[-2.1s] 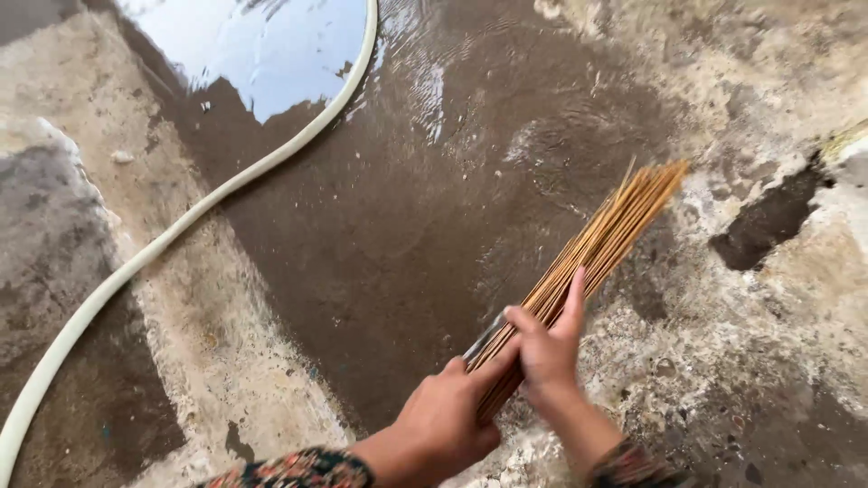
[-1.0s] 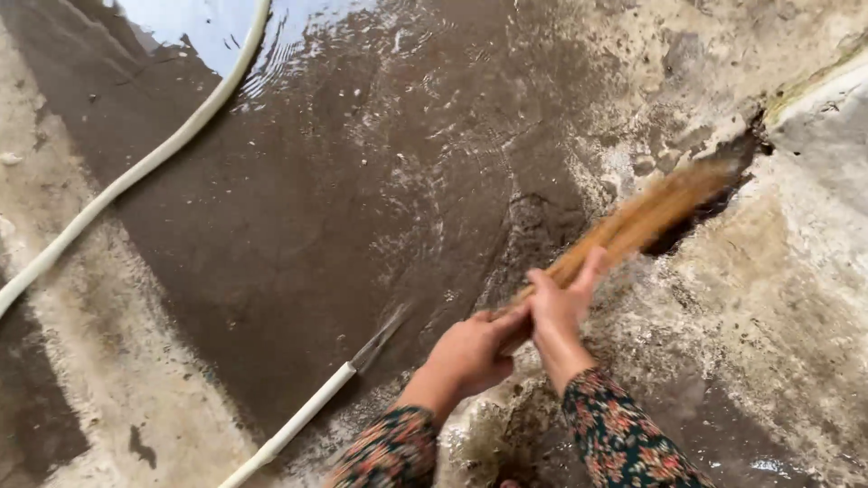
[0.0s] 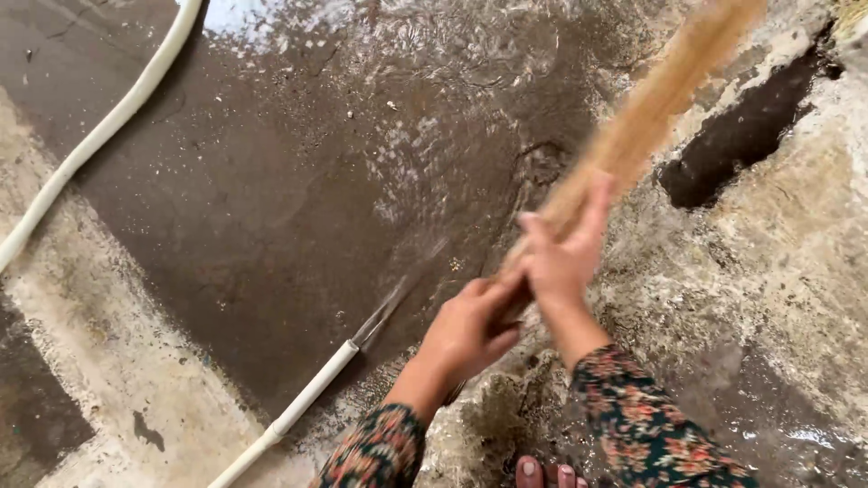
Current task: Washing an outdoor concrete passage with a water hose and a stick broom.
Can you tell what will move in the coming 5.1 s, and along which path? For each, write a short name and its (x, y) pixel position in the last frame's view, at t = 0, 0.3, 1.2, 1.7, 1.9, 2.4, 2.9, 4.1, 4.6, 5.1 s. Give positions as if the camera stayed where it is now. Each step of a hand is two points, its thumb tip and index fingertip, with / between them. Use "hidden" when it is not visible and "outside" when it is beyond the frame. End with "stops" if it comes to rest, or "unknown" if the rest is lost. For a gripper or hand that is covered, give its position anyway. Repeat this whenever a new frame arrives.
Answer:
brown stick broom: (608, 165) (625, 177) (637, 137) (469, 175) (519, 182) (472, 204) (410, 198) (458, 203) (479, 263) (498, 249)
left hand: (511, 334)/(520, 265) (517, 320)/(521, 255) (572, 269)/(569, 229) (490, 282)/(467, 246) (502, 302)/(491, 259) (485, 313)/(463, 271) (451, 330)/(424, 284) (440, 381)/(431, 316) (371, 401)/(381, 359) (370, 411)/(385, 361)
right hand: (525, 218)/(600, 175) (541, 218)/(610, 179) (563, 193)/(641, 177) (461, 237)/(504, 165) (482, 237)/(539, 182) (457, 254)/(497, 185) (418, 280)/(447, 206) (414, 316)/(474, 262) (376, 335)/(374, 341) (378, 351)/(461, 318)

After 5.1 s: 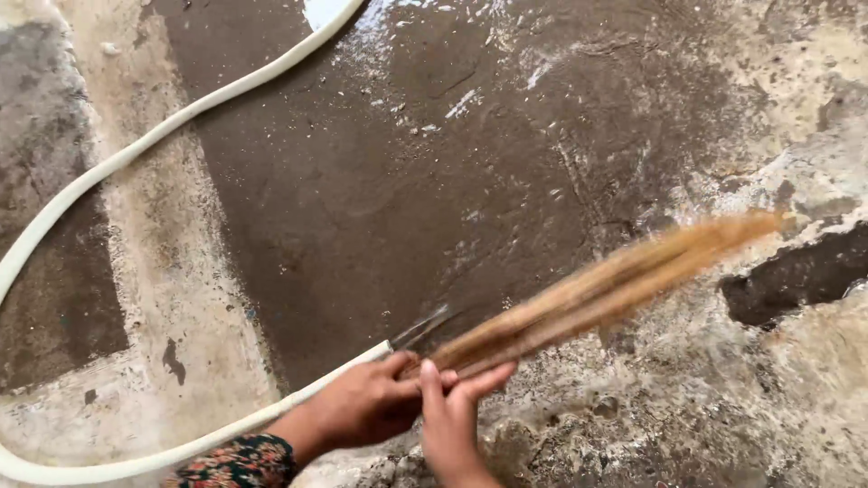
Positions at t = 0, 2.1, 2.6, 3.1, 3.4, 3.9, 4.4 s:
brown stick broom: (576, 304) (493, 266) (497, 275) (522, 276) (552, 238) (593, 314) (540, 295)
left hand: (417, 414)/(451, 372) (386, 395)/(411, 340) (391, 405)/(414, 353) (401, 434)/(416, 377) (408, 434)/(417, 379) (469, 430)/(490, 382) (421, 441)/(427, 393)

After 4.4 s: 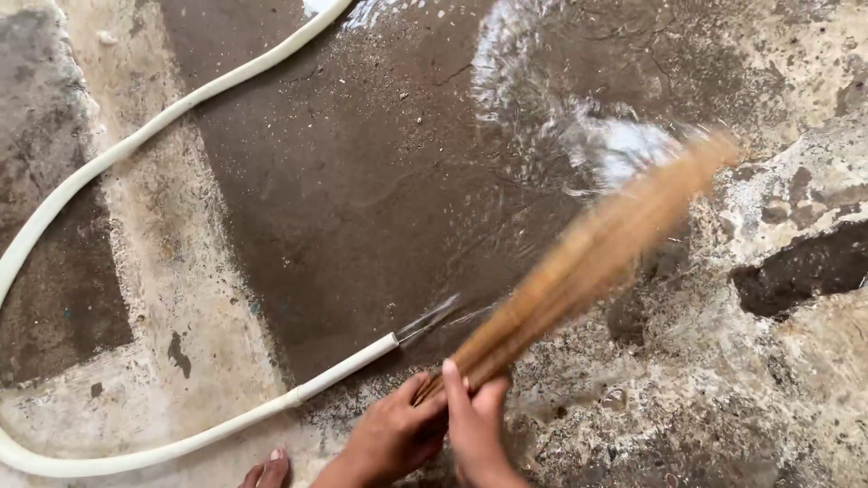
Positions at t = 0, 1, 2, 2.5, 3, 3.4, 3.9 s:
brown stick broom: (563, 282) (650, 244) (611, 203) (613, 215) (552, 210) (706, 199) (544, 144)
left hand: (442, 430)/(447, 382) (520, 396)/(532, 339) (585, 360)/(539, 292) (574, 324)/(554, 272) (563, 351)/(526, 306) (613, 284)/(616, 229) (547, 215)/(521, 180)
right hand: (447, 364)/(468, 361) (532, 317)/(546, 320) (560, 293)/(619, 243) (564, 264)/(633, 237) (532, 306)/(559, 240) (633, 228)/(683, 210) (523, 171)/(545, 131)

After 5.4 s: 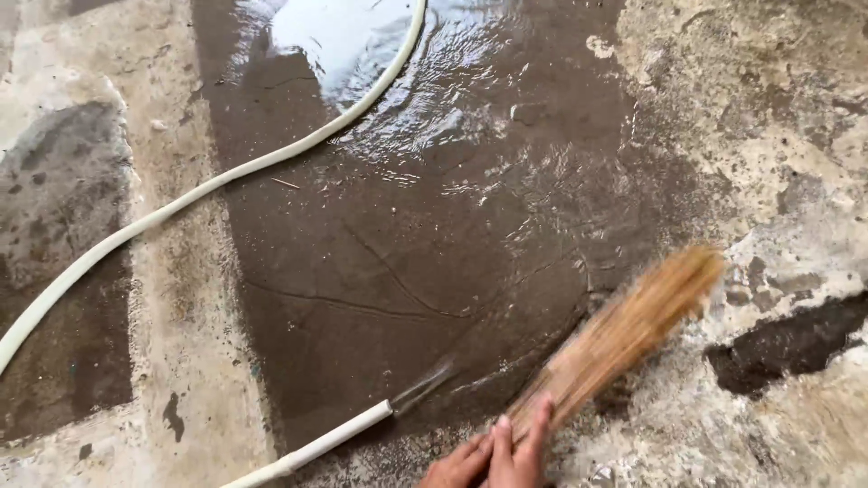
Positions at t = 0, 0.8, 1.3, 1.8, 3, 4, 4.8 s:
brown stick broom: (586, 366) (579, 321) (451, 313) (345, 365) (354, 358) (371, 283) (350, 263)
white water hose: (197, 194) (197, 194) (197, 194) (197, 194) (163, 201) (167, 193) (191, 192)
left hand: (497, 471)/(501, 433) (500, 451)/(493, 408) (465, 440)/(441, 396) outside/(481, 486) (236, 383)/(229, 395) (259, 423)/(265, 434) (236, 215)/(234, 189)
right hand: (506, 420)/(551, 397) (510, 398)/(547, 363) (444, 391)/(457, 342) (445, 443)/(408, 412) (432, 419)/(398, 395) (401, 362)/(387, 321) (391, 324)/(374, 310)

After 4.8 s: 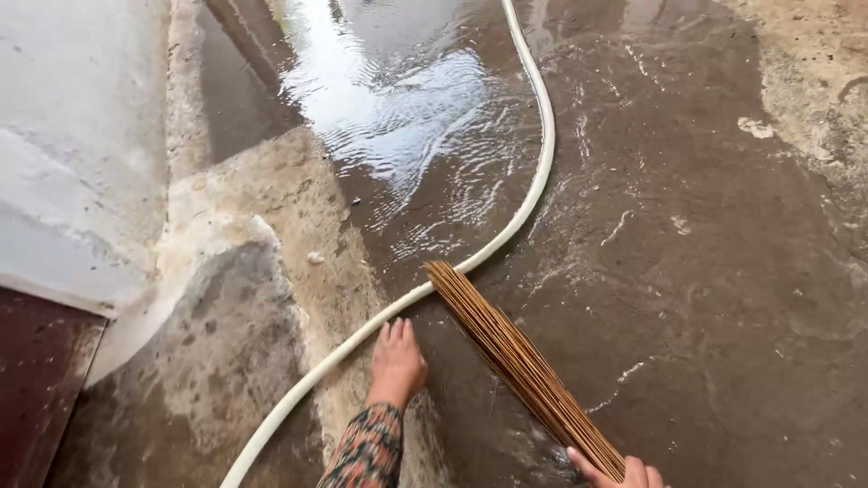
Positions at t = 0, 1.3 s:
brown stick broom: (532, 386) (534, 362)
left hand: (415, 349)/(406, 321) (395, 313)/(387, 325)
right hand: (600, 459)/(580, 444) (601, 471)/(576, 423)

